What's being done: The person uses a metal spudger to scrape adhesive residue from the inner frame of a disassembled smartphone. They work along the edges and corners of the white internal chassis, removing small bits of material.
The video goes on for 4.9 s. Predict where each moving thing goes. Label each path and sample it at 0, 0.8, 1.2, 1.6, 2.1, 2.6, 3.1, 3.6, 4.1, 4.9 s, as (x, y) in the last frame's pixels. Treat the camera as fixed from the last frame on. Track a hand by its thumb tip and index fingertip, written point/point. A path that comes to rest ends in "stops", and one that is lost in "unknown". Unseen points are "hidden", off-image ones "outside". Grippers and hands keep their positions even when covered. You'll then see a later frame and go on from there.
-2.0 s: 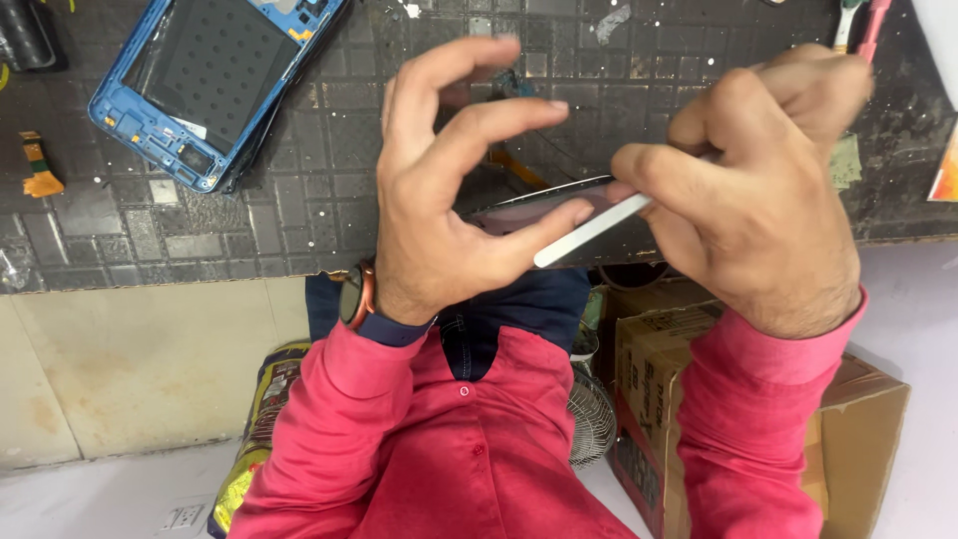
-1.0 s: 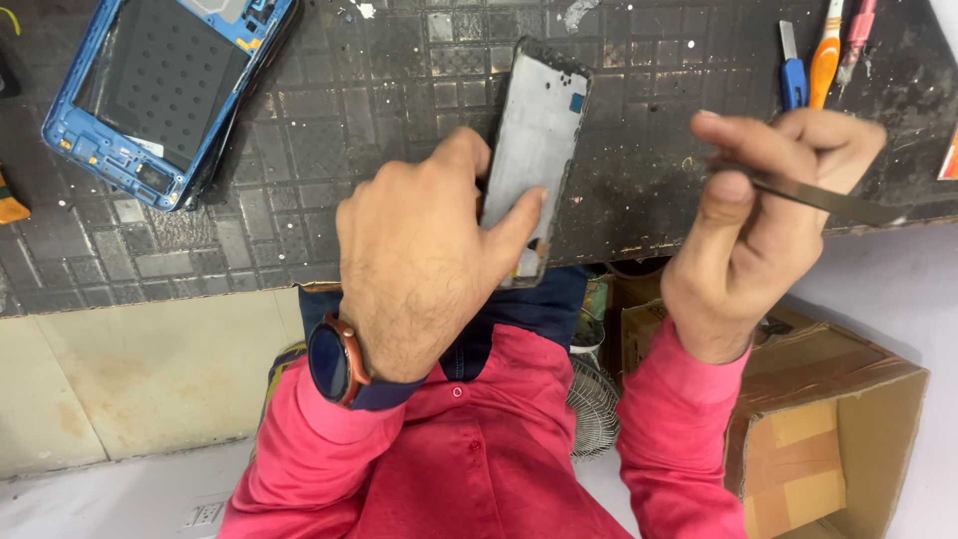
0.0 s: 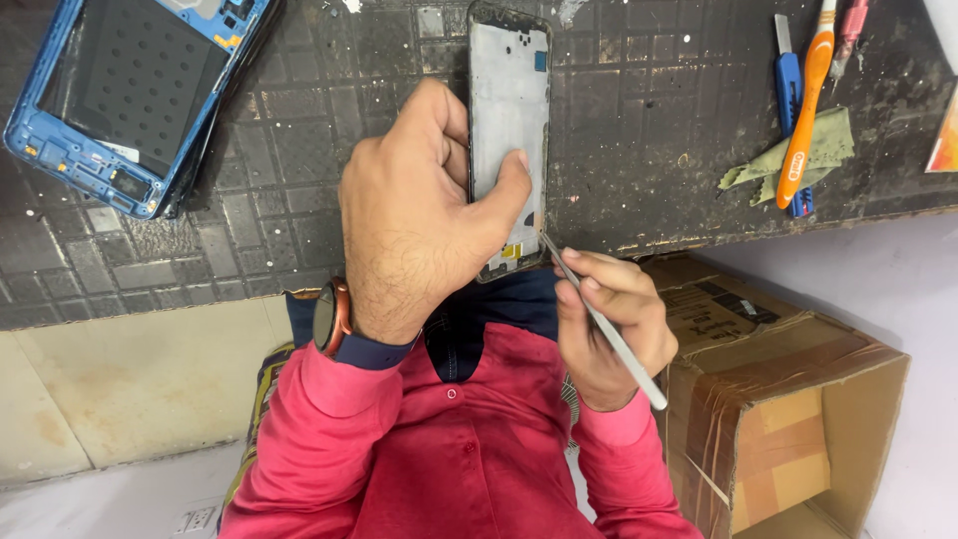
metal spudger (tweezer-like tool): (605, 323) (601, 321) (598, 318) (601, 318) (614, 314) (593, 324) (578, 338) (607, 328) (587, 333) (575, 326)
right hand: (559, 277)/(594, 288) (566, 271)/(588, 286) (567, 271)/(591, 266) (558, 268)/(588, 266) (559, 257)/(596, 264) (552, 266)/(580, 276) (550, 263)/(564, 276) (551, 266)/(581, 275) (550, 264)/(570, 274) (543, 241)/(562, 257)

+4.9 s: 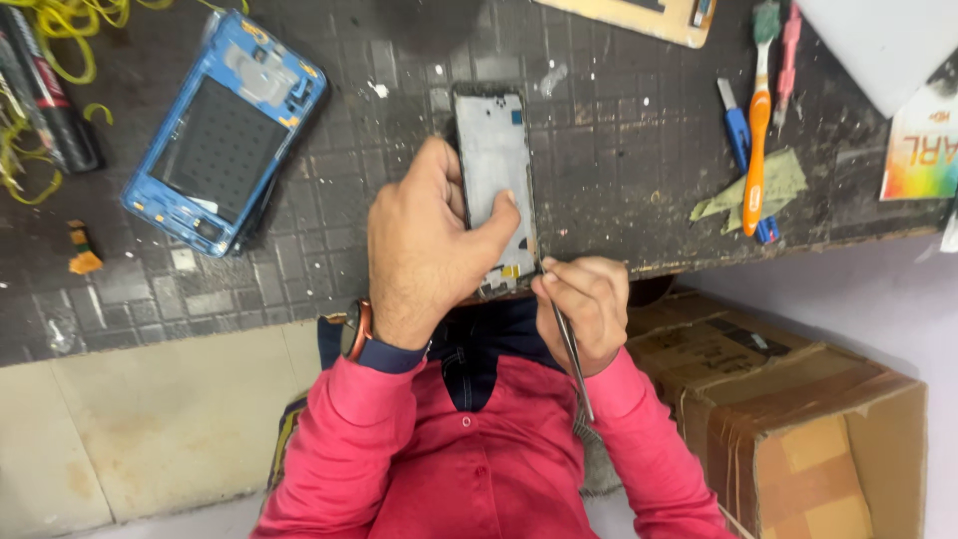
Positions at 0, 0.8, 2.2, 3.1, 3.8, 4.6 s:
phone inner frame with white-grey plate: (495, 189) (506, 196) stops
metal spudger (tweezer-like tool): (566, 338) (570, 339) (642, 314) (635, 298) (629, 269) (614, 272)
right hand: (536, 267)/(550, 277) (543, 273)/(559, 283) (591, 311)/(577, 279) (585, 276)/(603, 269) (574, 261)/(590, 253) (566, 257)/(573, 257)

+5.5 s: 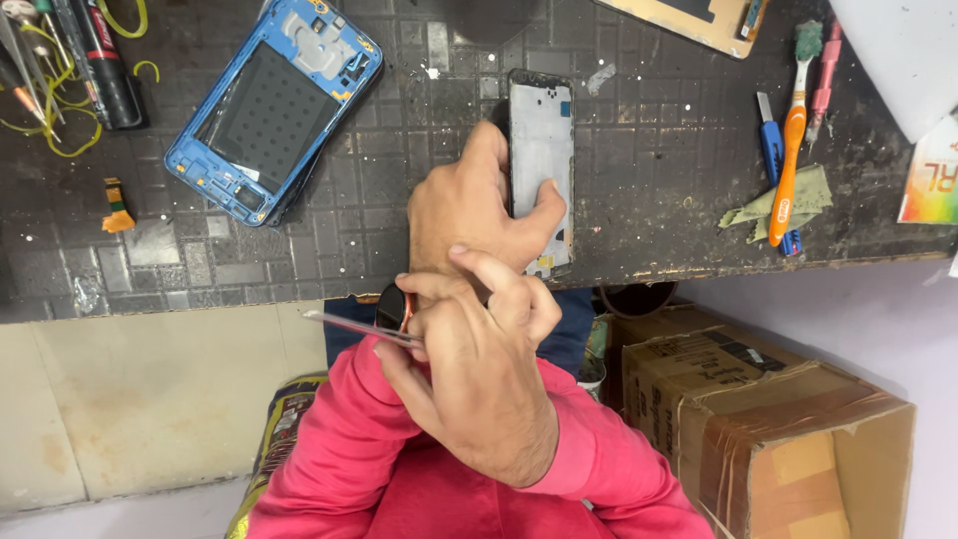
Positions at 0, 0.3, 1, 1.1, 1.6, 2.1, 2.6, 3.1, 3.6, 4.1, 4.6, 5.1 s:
metal spudger (tweezer-like tool): (374, 331) (393, 334) (540, 325) (561, 323) (667, 274) (683, 275) (658, 281) (633, 289) (661, 287) (649, 289) (661, 286) (660, 290)
right hand: (386, 347)/(422, 327) (386, 347)/(423, 332) (477, 373)/(516, 350) (538, 362)/(546, 337) (634, 308)/(625, 282) (617, 260)/(638, 250) (605, 253)/(620, 252) (591, 244)/(603, 247) (600, 248)/(616, 250) (593, 246)/(609, 248) (602, 248)/(615, 250) (600, 252)/(615, 257)

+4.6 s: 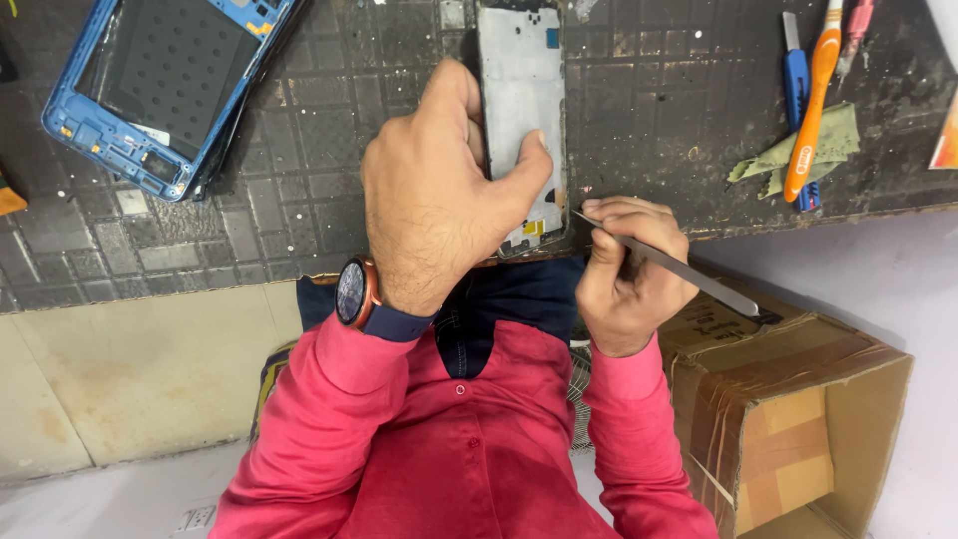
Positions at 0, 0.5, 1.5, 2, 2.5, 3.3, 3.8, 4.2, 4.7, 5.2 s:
metal spudger (tweezer-like tool): (666, 260) (665, 266) (653, 291) (647, 291) (636, 296) (625, 306) (595, 308) (637, 295) (666, 163) (685, 81)
right hand: (597, 215)/(613, 218) (595, 221)/(613, 226) (589, 236)/(609, 240) (587, 238)/(608, 242) (581, 237)/(601, 242) (574, 239)/(594, 246) (565, 230)/(580, 239) (580, 233)/(596, 232) (645, 158)/(648, 154) (614, 110)/(619, 119)

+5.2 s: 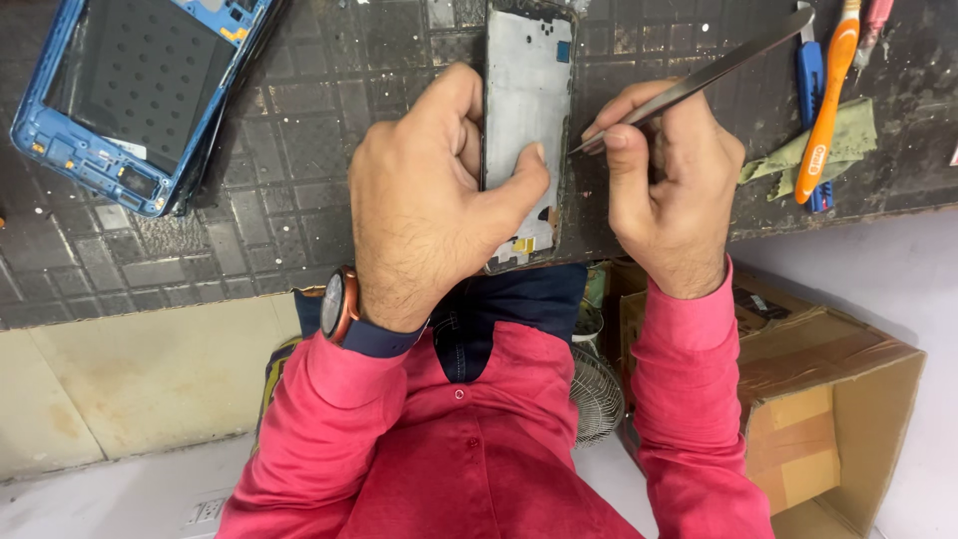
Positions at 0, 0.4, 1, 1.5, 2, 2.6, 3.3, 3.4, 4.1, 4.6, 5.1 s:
phone inner frame with white-grey plate: (527, 135) (528, 136) (525, 133) (523, 132) (521, 132) (525, 134) (514, 118) (511, 123) (523, 133) stops
metal spudger (tweezer-like tool): (692, 84) (695, 87) (645, 108) (683, 84) (682, 91) (683, 102) (642, 120) (715, 97) (689, 117) stops
left hand: (536, 149)/(483, 144) (538, 148)/(484, 144) (536, 144)/(482, 143) (535, 143)/(481, 142) (536, 144)/(482, 140) (538, 145)/(483, 139) (528, 127)/(470, 130) (530, 128)/(478, 128) (534, 143)/(482, 141) stops
right hand: (616, 115)/(622, 123) (615, 113)/(619, 119) (586, 143)/(592, 150) (601, 117)/(605, 129) (595, 120)/(604, 129) (597, 126)/(604, 136) (582, 155)/(591, 164) (616, 141)/(613, 145) (600, 143)/(609, 147) stops

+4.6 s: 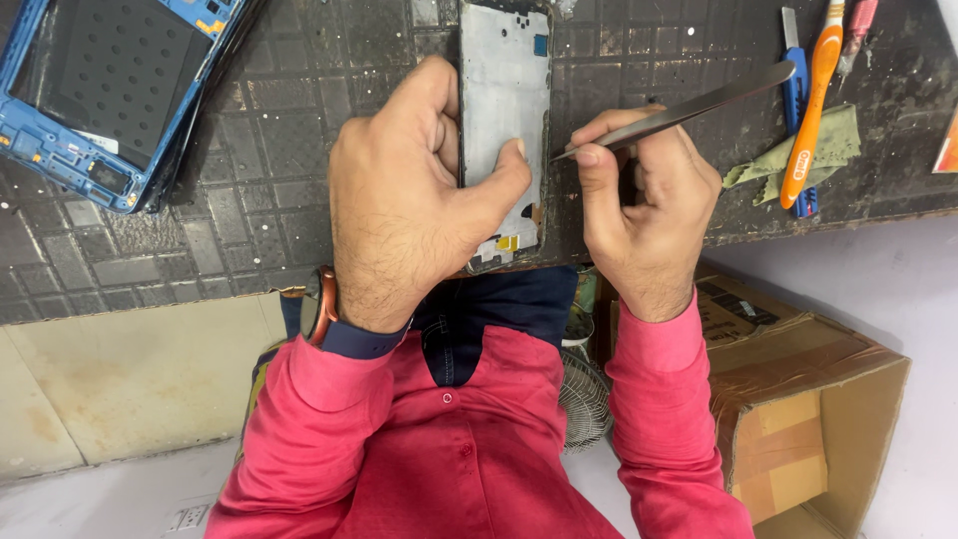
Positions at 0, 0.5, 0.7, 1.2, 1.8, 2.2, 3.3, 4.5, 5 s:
metal spudger (tweezer-like tool): (674, 115) (675, 118) (675, 121) (677, 122) (654, 113) (659, 102) (672, 98) (665, 109) (654, 112)
right hand: (586, 137)/(591, 143) (588, 138)/(590, 145) (587, 138)/(589, 145) (583, 138)/(589, 147) (563, 154)/(569, 159) (578, 142)/(574, 148) (598, 126)/(605, 128) (568, 143)/(582, 142) (560, 156)/(575, 155)

